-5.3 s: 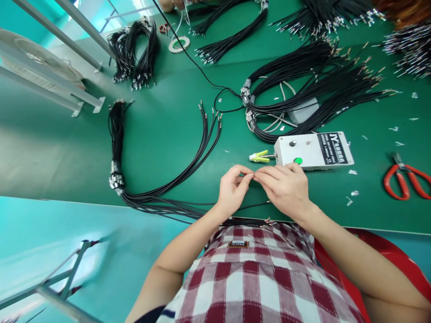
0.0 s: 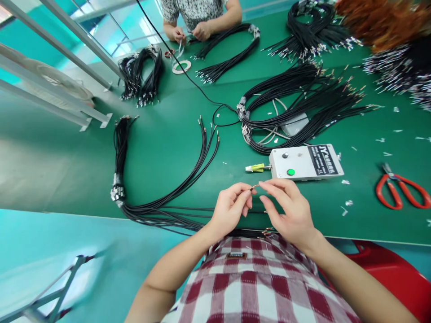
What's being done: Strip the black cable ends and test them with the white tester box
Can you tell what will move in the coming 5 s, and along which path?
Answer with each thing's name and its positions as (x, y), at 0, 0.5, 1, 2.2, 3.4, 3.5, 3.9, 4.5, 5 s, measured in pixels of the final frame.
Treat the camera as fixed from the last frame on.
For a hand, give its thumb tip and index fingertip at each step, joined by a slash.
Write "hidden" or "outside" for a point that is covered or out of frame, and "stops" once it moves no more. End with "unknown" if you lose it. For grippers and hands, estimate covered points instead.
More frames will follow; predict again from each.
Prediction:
left hand: (254, 189)/(255, 194) (253, 190)/(254, 196) (254, 189)/(254, 194) (266, 200)/(267, 189) (255, 185)/(252, 188) (255, 184)/(251, 187) (254, 183)/(249, 187) (244, 170)/(240, 173) (245, 166)/(243, 169)
right hand: (265, 198)/(259, 185) (263, 192)/(259, 181) (266, 195)/(261, 187) (257, 195)/(259, 196) (264, 189)/(262, 187) (264, 189)/(262, 183) (257, 186)/(257, 187) (261, 168)/(258, 166) (262, 164)/(261, 171)

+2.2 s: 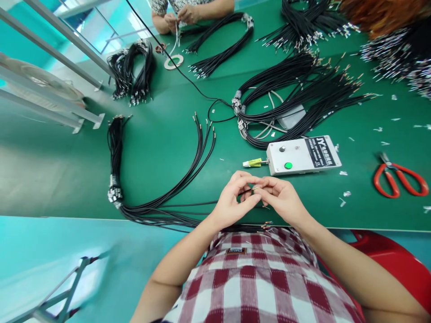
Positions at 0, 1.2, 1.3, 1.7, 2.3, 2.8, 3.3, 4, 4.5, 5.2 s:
black cable with stripped ends: (192, 205) (191, 205) (191, 205) (188, 206) (184, 210) (186, 210) (185, 209) (188, 215) (195, 214) hidden
black cable with stripped ends: hidden hidden hidden hidden hidden hidden hidden (186, 181) (180, 181) (183, 204)
left hand: (263, 194)/(264, 184) (252, 180)/(249, 183) (252, 179)/(248, 182) (251, 178)/(246, 182) (241, 165)/(237, 169) (242, 161)/(240, 164) (241, 163)/(240, 165) (248, 192)/(251, 188) (207, 155)/(208, 155) (243, 184)/(245, 185)
right hand: (253, 190)/(256, 191) (262, 183)/(260, 181) (262, 183)/(259, 178) (254, 181)/(254, 182) (257, 162)/(255, 161) (258, 159)/(258, 166) (289, 169)/(284, 160) (286, 184)/(283, 182) (253, 216)/(245, 214) (259, 195)/(252, 189)

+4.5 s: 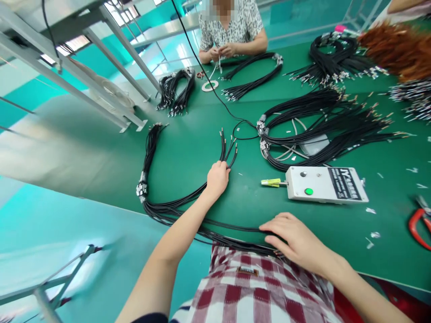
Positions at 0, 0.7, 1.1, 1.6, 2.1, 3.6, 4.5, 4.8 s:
black cable with stripped ends: (202, 188) (211, 209) (212, 213) (211, 213) (214, 214) (207, 207) (214, 212) (223, 214)
left hand: (228, 168)/(229, 169) (263, 202)/(264, 203) (264, 209)/(266, 215) (265, 209)/(269, 205) (263, 201)/(262, 208) (260, 179)/(260, 185) (260, 191)/(256, 193) (265, 205)/(259, 203)
right hand: (269, 236)/(261, 232) (278, 216)/(271, 209) (268, 208)/(268, 207) (262, 204)/(265, 208) (269, 205)/(268, 208) (276, 182)/(274, 182) (303, 207)/(301, 204) (282, 206)/(277, 200)

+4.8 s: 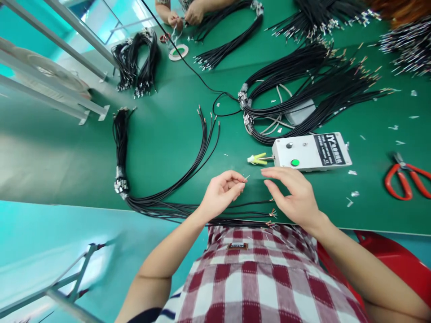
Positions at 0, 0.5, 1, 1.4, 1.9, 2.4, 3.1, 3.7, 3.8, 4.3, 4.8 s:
black cable with stripped ends: hidden hidden hidden (191, 177) (185, 179) (190, 200) (194, 204) (194, 204) (194, 204) (195, 203) (191, 202)
left hand: (249, 184)/(245, 182) (249, 185)/(241, 187) (251, 186)/(244, 186) (249, 194)/(247, 195) (214, 151)/(215, 152) (258, 187)/(263, 192) (261, 187)/(263, 194) (266, 192)/(263, 187) (261, 185)/(256, 185) (249, 180)/(248, 186) (244, 167)/(241, 173)
right hand: (267, 182)/(262, 176) (259, 185)/(256, 179) (250, 180)/(250, 183) (268, 173)/(266, 174) (265, 178)/(263, 178) (269, 177)/(264, 165) (264, 182)/(264, 183) (262, 186)/(262, 192) (261, 187)/(261, 193) (262, 184)/(259, 180) (262, 163)/(261, 158)

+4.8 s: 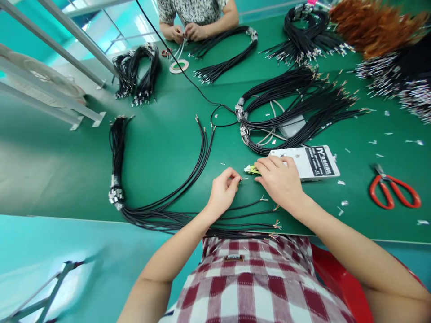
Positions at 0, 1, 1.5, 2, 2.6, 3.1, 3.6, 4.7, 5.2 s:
black cable with stripped ends: (189, 213) (189, 212) (188, 212) (193, 216) (200, 220) hidden hidden hidden hidden
black cable with stripped ends: hidden hidden hidden (187, 187) (179, 190) (190, 212) (195, 212) (195, 216) (196, 216)
left hand: (241, 177)/(238, 183) (243, 169)/(240, 171) (241, 170)/(239, 173) (251, 211)/(252, 215) (204, 169)/(206, 170) (261, 197)/(262, 194) (265, 198)/(263, 201) (263, 196)/(260, 203) (263, 193)/(259, 199)
right hand: (258, 173)/(257, 169) (260, 172)/(258, 167) (290, 188)/(289, 186) (274, 200)/(269, 196) (256, 225)/(252, 230) (268, 193)/(263, 190) (275, 193)/(271, 192) (268, 191)/(267, 191) (270, 191)/(265, 189)

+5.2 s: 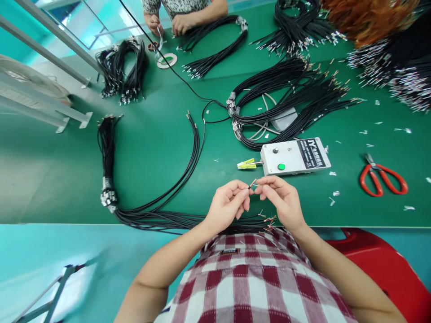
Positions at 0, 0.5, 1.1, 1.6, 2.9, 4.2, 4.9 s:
black cable with stripped ends: (185, 214) (185, 214) (187, 213) (187, 214) (176, 213) stops
left hand: (253, 188)/(251, 194) (251, 190)/(251, 195) (257, 183)/(253, 186) (259, 184)/(255, 184) (231, 165)/(230, 171) stops
right hand: (260, 185)/(256, 183) (253, 187)/(251, 186) (252, 189)/(255, 192) (252, 189)/(256, 190) (250, 160)/(251, 165) (250, 160)/(249, 166) (289, 181)/(284, 182)

